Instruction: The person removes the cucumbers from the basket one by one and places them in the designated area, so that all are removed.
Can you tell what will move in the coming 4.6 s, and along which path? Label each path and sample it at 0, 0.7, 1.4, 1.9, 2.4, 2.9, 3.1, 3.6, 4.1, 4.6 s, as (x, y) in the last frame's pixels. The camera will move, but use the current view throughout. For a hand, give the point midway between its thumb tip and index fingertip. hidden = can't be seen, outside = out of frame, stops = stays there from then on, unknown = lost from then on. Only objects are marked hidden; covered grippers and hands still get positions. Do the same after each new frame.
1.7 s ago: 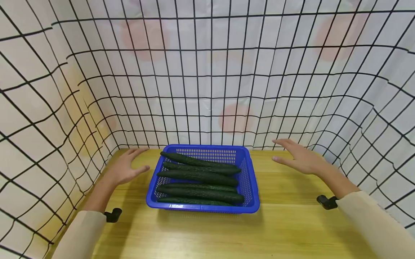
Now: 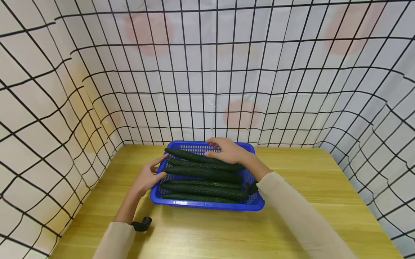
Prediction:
dark green cucumber: (203, 159) (203, 159) (202, 161) (203, 159) (204, 153) (208, 148) (211, 145) (233, 144) (261, 146) (289, 149)
right hand: (209, 148) (207, 158) (206, 160) (204, 159) (204, 152) (208, 146) (211, 143) (232, 143) (259, 145) (286, 148)

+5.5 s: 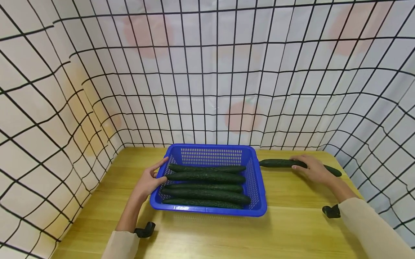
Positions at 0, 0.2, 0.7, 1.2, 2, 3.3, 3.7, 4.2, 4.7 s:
right hand: (294, 163) (290, 164) (289, 162) (281, 151) (250, 142) (209, 158) (207, 165) (209, 169) (206, 166)

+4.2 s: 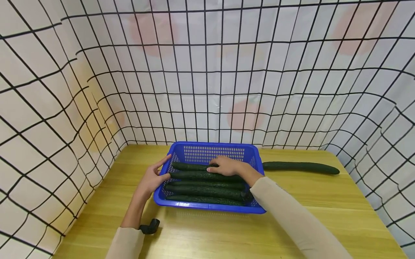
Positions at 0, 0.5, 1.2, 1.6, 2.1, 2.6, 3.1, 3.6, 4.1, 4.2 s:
dark green cucumber: (210, 168) (210, 165) (212, 153) (219, 149) (241, 149) (266, 152) (288, 157) (310, 165) (305, 172) (304, 172)
right hand: (211, 167) (209, 164) (210, 153) (217, 149) (239, 149) (262, 151) (285, 154) (305, 163) (299, 170) (297, 171)

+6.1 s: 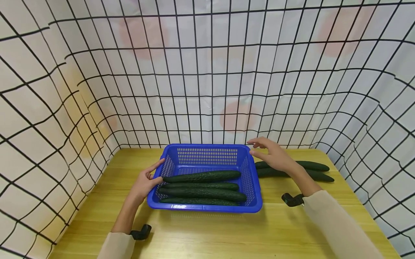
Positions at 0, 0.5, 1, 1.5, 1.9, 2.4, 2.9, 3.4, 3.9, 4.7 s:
dark green cucumber: (202, 177) (202, 177) (202, 177) (202, 177) (202, 177) (202, 176) (202, 178) (202, 177) (204, 168) (210, 153)
right hand: (252, 148) (232, 145) (219, 147) (209, 156) (207, 164) (208, 173) (208, 177) (206, 176) (205, 168) (214, 152)

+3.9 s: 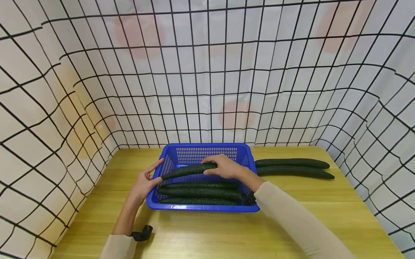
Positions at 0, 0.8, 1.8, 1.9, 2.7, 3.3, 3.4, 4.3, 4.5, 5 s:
dark green cucumber: (203, 168) (209, 152) (261, 154) (267, 155) (305, 165) (302, 176) (302, 176) (299, 178) stops
right hand: (205, 168) (213, 152) (261, 154) (267, 154) (303, 164) (298, 175) (298, 176) (297, 174) (295, 171) (280, 159)

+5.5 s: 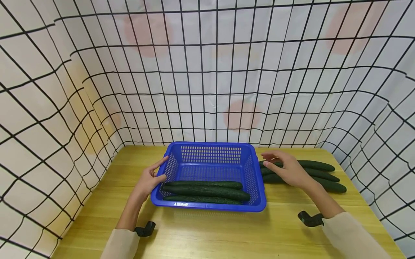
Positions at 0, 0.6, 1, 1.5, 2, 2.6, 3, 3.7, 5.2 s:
dark green cucumber: (206, 183) (206, 183) (206, 183) (206, 183) (206, 183) (205, 181) (206, 184) (211, 173) (249, 164)
right hand: (266, 159) (238, 163) (221, 168) (210, 173) (209, 180) (208, 183) (207, 184) (212, 173) (250, 164)

